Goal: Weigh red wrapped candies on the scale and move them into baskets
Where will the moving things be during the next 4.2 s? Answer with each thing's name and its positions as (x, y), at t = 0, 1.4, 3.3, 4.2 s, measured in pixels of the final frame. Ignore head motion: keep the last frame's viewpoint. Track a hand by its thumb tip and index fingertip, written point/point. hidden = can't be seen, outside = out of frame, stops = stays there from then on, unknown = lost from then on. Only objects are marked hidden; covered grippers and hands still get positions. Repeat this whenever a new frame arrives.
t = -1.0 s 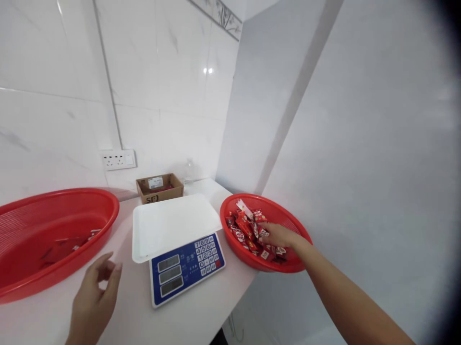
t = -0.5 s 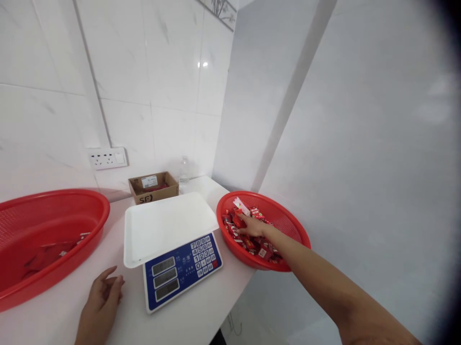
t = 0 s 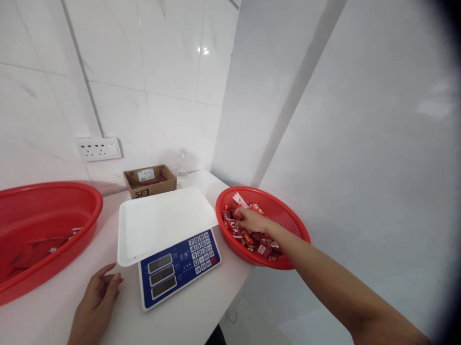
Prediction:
left hand: (119, 275)/(115, 265) (124, 277)/(123, 271) (125, 280)/(125, 271) (123, 281)/(126, 274)
right hand: (241, 224)/(235, 211) (237, 249)/(235, 224) unknown

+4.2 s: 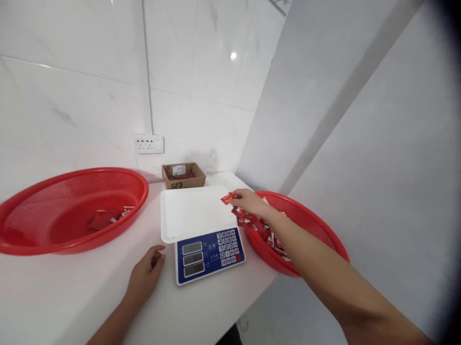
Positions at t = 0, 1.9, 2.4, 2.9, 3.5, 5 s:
small orange-red candy: (228, 198) (190, 204) stops
dark red candy packet: (240, 215) (200, 209) stops
dark red packet with black print: hidden (218, 212) (219, 201) stops
dark red candy packet: hidden hidden hidden hidden (273, 204) (215, 215)
right hand: (232, 202)/(230, 204) (223, 216)/(212, 208) unknown

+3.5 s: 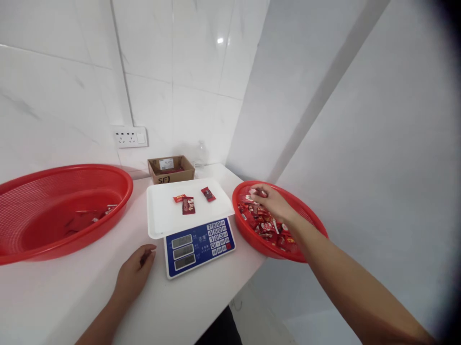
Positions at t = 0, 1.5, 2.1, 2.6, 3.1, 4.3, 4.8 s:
dark red packet with black print: (208, 194) (208, 194) (198, 188) (226, 182) hidden hidden hidden
dark red candy packet: (259, 193) (204, 208) (201, 195) (198, 198) stops
right hand: (250, 195)/(251, 189) (215, 209)/(212, 193) (198, 192)/(198, 190) (224, 187)/(224, 186) (280, 228)/(277, 216) (281, 221)/(274, 219) (273, 217)/(274, 217)

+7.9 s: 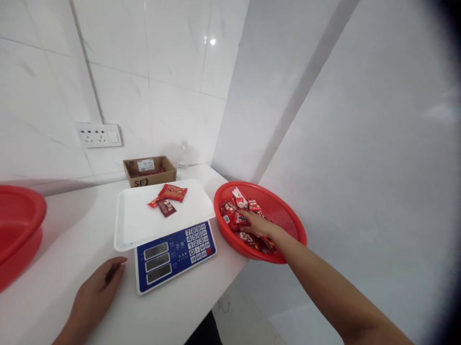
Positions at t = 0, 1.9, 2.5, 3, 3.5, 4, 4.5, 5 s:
long pink and white packet: hidden hidden hidden hidden (241, 197) (204, 186) (189, 197) (189, 197)
right hand: (242, 229)/(238, 210) (244, 223)/(237, 221) (239, 212)/(242, 215) (233, 227)/(238, 228) (243, 207)/(247, 209) (206, 196)/(212, 197) (212, 199)/(213, 202) (221, 202)/(219, 198)

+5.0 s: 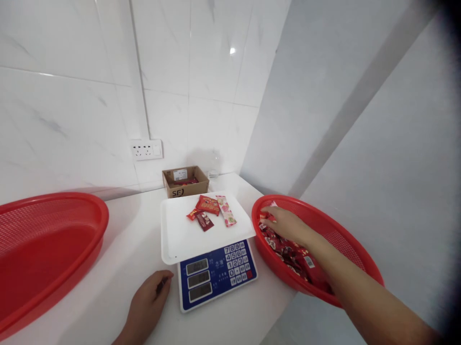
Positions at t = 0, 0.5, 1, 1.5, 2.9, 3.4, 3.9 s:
long pink and white packet: (226, 211) (220, 214) (214, 217) (220, 223) stops
left hand: (169, 280)/(173, 278) (168, 280)/(173, 278) (162, 276)/(164, 273) (199, 226)/(194, 208) (178, 247)/(178, 240) (155, 324)/(159, 323) (165, 319)/(168, 317)
right hand: (262, 219)/(259, 213) (200, 222)/(203, 202) (214, 234)/(204, 215) (240, 269)/(231, 253) (267, 302)/(259, 295) unknown

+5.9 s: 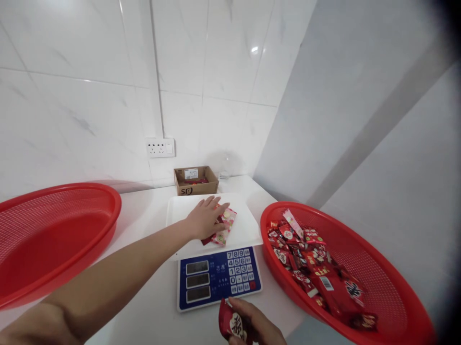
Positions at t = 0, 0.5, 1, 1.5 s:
red candy with round white label: hidden hidden (247, 322) (205, 335)
left hand: (228, 227)/(227, 205) (230, 232)/(228, 212) (220, 230)/(221, 215) (199, 333)/(199, 318)

